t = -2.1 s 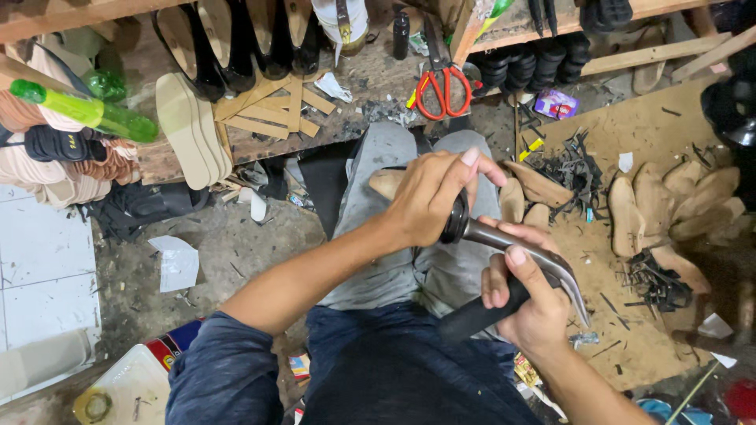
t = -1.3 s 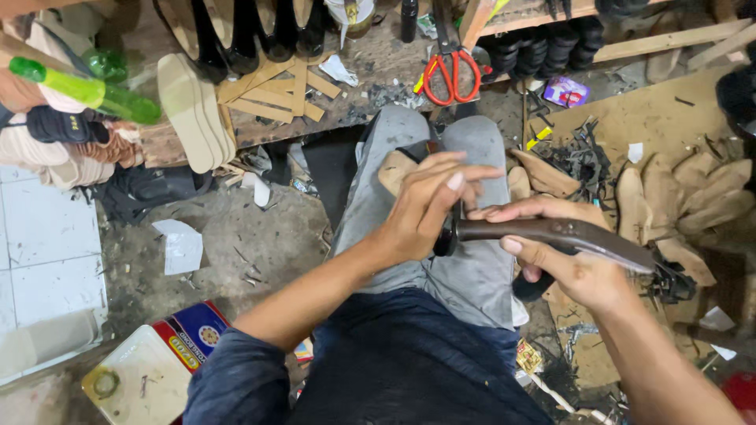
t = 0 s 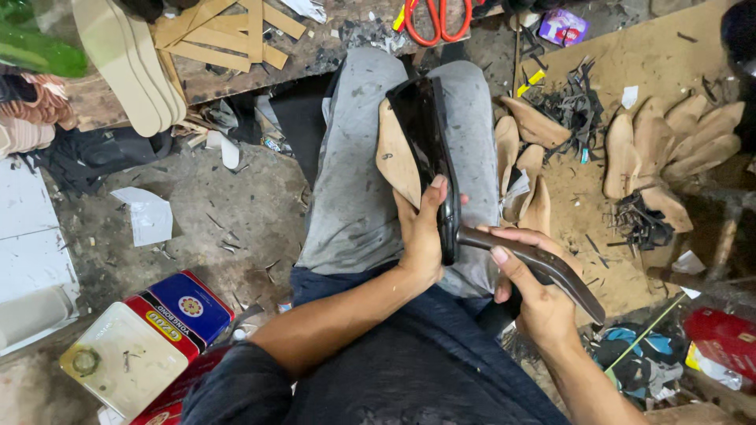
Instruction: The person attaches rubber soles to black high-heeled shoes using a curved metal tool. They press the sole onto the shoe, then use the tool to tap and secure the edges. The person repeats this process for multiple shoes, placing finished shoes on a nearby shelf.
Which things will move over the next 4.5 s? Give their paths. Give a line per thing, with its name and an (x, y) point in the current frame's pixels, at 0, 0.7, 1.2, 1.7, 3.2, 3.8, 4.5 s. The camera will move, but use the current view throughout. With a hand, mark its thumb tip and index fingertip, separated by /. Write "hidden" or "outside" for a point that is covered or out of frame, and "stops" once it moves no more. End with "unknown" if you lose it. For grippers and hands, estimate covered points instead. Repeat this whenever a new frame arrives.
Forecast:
black glossy shoe on a wooden last: (428, 159) (426, 165) (425, 168) (423, 166) (409, 181) (412, 185) (439, 64)
curved metal hammer with black handle: (529, 269) (525, 222) (519, 198) (510, 149) (499, 179) (503, 147) (467, 307)
left hand: (439, 183)/(425, 174) (441, 203)/(408, 175) (442, 205)/(415, 173) (440, 200)/(421, 174) (421, 129)/(426, 123) (420, 121)/(430, 116) (385, 105)/(383, 49)
right hand: (498, 251)/(496, 234) (485, 206)/(484, 195) (481, 181)/(480, 172) (468, 131)/(469, 124) (472, 154)/(465, 148) (478, 126)/(471, 122) (542, 146)/(563, 100)

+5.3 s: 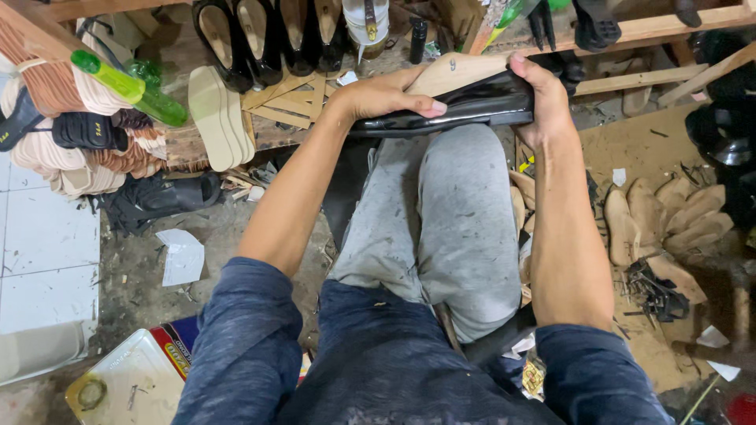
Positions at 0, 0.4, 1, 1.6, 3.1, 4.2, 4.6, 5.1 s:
black glossy shoe on a wooden last: (461, 100) (470, 99) (419, 210) (423, 231) (447, 157) (452, 178) (440, 178) (434, 212)
curved metal hammer with black handle: (482, 347) (482, 347) (497, 322) (499, 218) (516, 206) (533, 223) (526, 204) (521, 270)
left hand: (439, 113)/(446, 73) (444, 124)/(441, 79) (406, 219)/(407, 186) (434, 185)/(440, 181) (457, 129)/(457, 131) (460, 170)/(453, 164) (443, 173)/(441, 168) (422, 221)/(431, 215)
right hand: (519, 57)/(505, 61) (529, 42)/(512, 41) (500, 336)/(481, 314) (493, 195)/(479, 186) (524, 187)/(509, 168) (526, 207)/(510, 189) (510, 197)/(492, 183) (514, 256)/(494, 246)

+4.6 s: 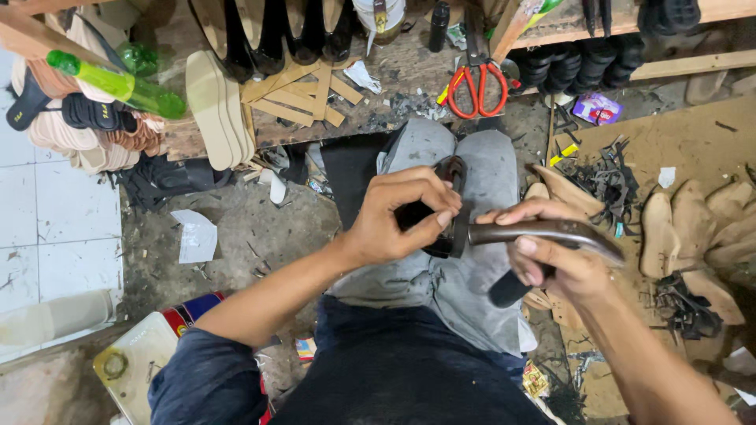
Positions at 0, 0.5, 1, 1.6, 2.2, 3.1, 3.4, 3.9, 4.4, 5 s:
black glossy shoe on a wooden last: (442, 218) (443, 227) (448, 219) (451, 220) (455, 218) (456, 217) (452, 216) (433, 256) (438, 265) (446, 261)
curved metal hammer with black handle: (543, 248) (530, 306) (527, 305) (529, 263) (526, 240) (534, 158) (526, 189) (508, 251) (528, 220) (518, 213)
left hand: (446, 213)/(444, 207) (428, 238)/(440, 229) (446, 247)/(443, 231) (454, 254)/(444, 234) (455, 253)/(447, 232) (457, 251)/(450, 231) (449, 254)/(444, 231) (441, 161)/(462, 186) (448, 166)/(467, 196) (451, 166)/(474, 201)
right hand: (525, 241)/(505, 220) (525, 294)/(504, 277) (502, 291)/(495, 278) (497, 248)/(494, 242) (503, 219)/(500, 212) (486, 157)/(486, 148) (507, 160)/(497, 153) (502, 229)/(487, 221) (481, 225)/(478, 217) (485, 204)/(487, 198)

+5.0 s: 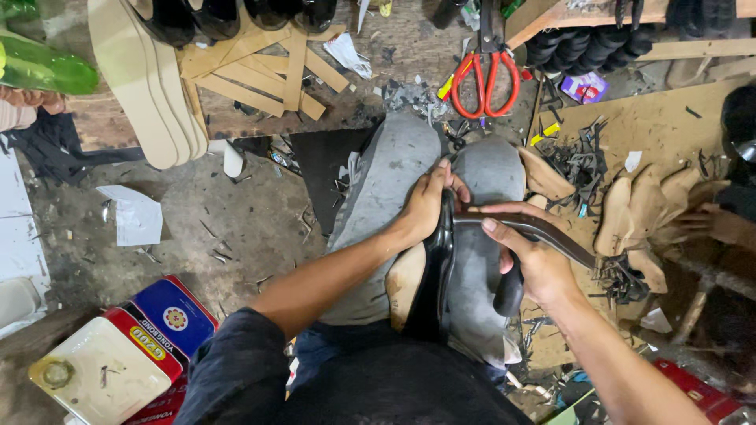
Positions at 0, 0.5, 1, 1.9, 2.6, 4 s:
black glossy shoe on a wooden last: (431, 266) (429, 267) (426, 263) (480, 255) (464, 227) (474, 193)
curved metal hammer with black handle: (520, 238) (525, 200) (552, 152) (579, 225) outside (639, 248)
left hand: (443, 162)/(464, 200) (442, 167)/(460, 195) (436, 155)/(457, 180) (511, 288)/(525, 215) (489, 249)/(498, 201) (466, 218)/(554, 154)
right hand: (486, 227)/(485, 214) (476, 200)/(475, 190) (478, 171)/(470, 157) (549, 238)/(553, 222) (707, 390)/(666, 339) (597, 238)/(607, 226)

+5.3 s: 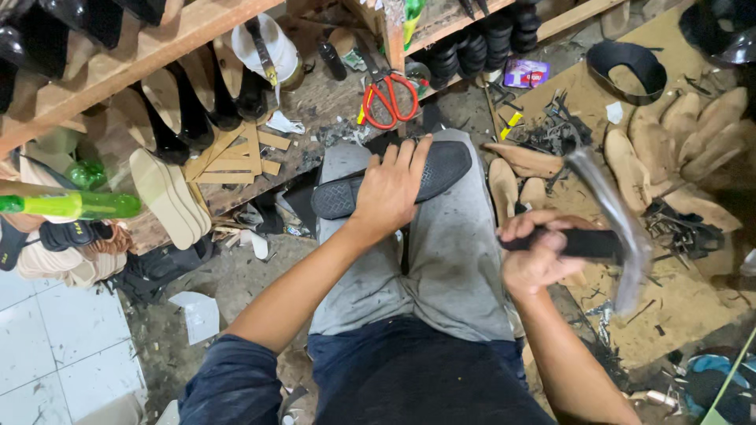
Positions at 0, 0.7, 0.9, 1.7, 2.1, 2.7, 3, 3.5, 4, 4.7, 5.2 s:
black glossy shoe on a wooden last: (402, 179) (401, 179) (400, 178) (393, 164) (397, 165) (394, 160) (400, 160) (400, 160) (405, 160) (399, 173) (388, 180)
curved metal hammer with black handle: (597, 243) (567, 211) (544, 172) (621, 193) (498, 177) (426, 189) (403, 201) (399, 206) (377, 196) (468, 317) (450, 334)
left hand: (411, 203)/(424, 133) (407, 194)/(426, 130) (412, 199)/(424, 130) (341, 171)/(325, 150) (347, 170)/(332, 149) (355, 167)/(338, 147) (351, 169)/(339, 152) (327, 166)/(339, 153) (312, 163)/(340, 153) (308, 181)/(340, 176) (303, 163)/(354, 151)
right hand: (540, 223)/(546, 212) (539, 196)/(539, 193) (507, 188)/(505, 191) (559, 205)/(557, 193) (475, 200)/(484, 198) (428, 208)/(435, 211) (411, 212)/(415, 211) (406, 230)/(418, 220) (378, 210)/(385, 208) (477, 290)/(481, 283) (417, 210)/(429, 145)

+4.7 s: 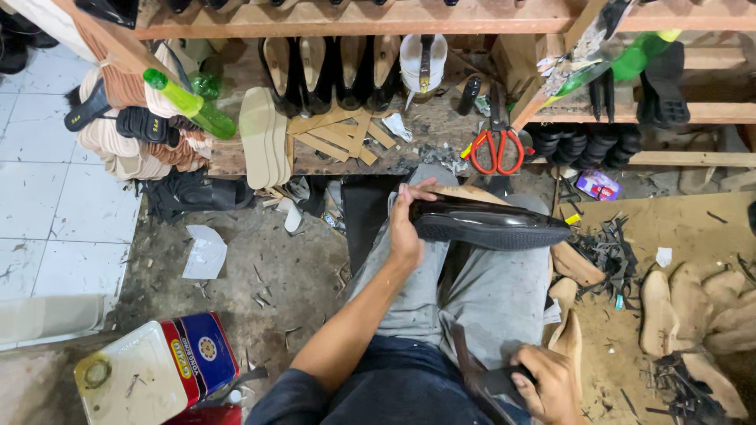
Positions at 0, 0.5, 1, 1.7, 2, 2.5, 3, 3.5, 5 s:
black glossy shoe on a wooden last: (487, 221) (496, 223) (496, 224) (558, 218) (561, 215) (564, 219) (534, 242) (560, 275) (481, 252)
curved metal hammer with black handle: (494, 380) (516, 384) stops
left hand: (404, 189)/(431, 198) (439, 174)/(480, 185) (491, 260)/(499, 180) (426, 191)/(425, 167) (432, 189)/(438, 166) (449, 194)/(446, 161) (529, 262)/(526, 227) (558, 309)/(560, 267) (470, 171)/(479, 154)
right hand: (510, 359)/(515, 354) (498, 260)/(547, 211) (484, 270)/(527, 202) (626, 250)/(629, 214) (666, 258)/(643, 219) (667, 258)/(638, 215) (548, 234)/(525, 223) (542, 242)/(522, 232) (477, 326)/(514, 284)

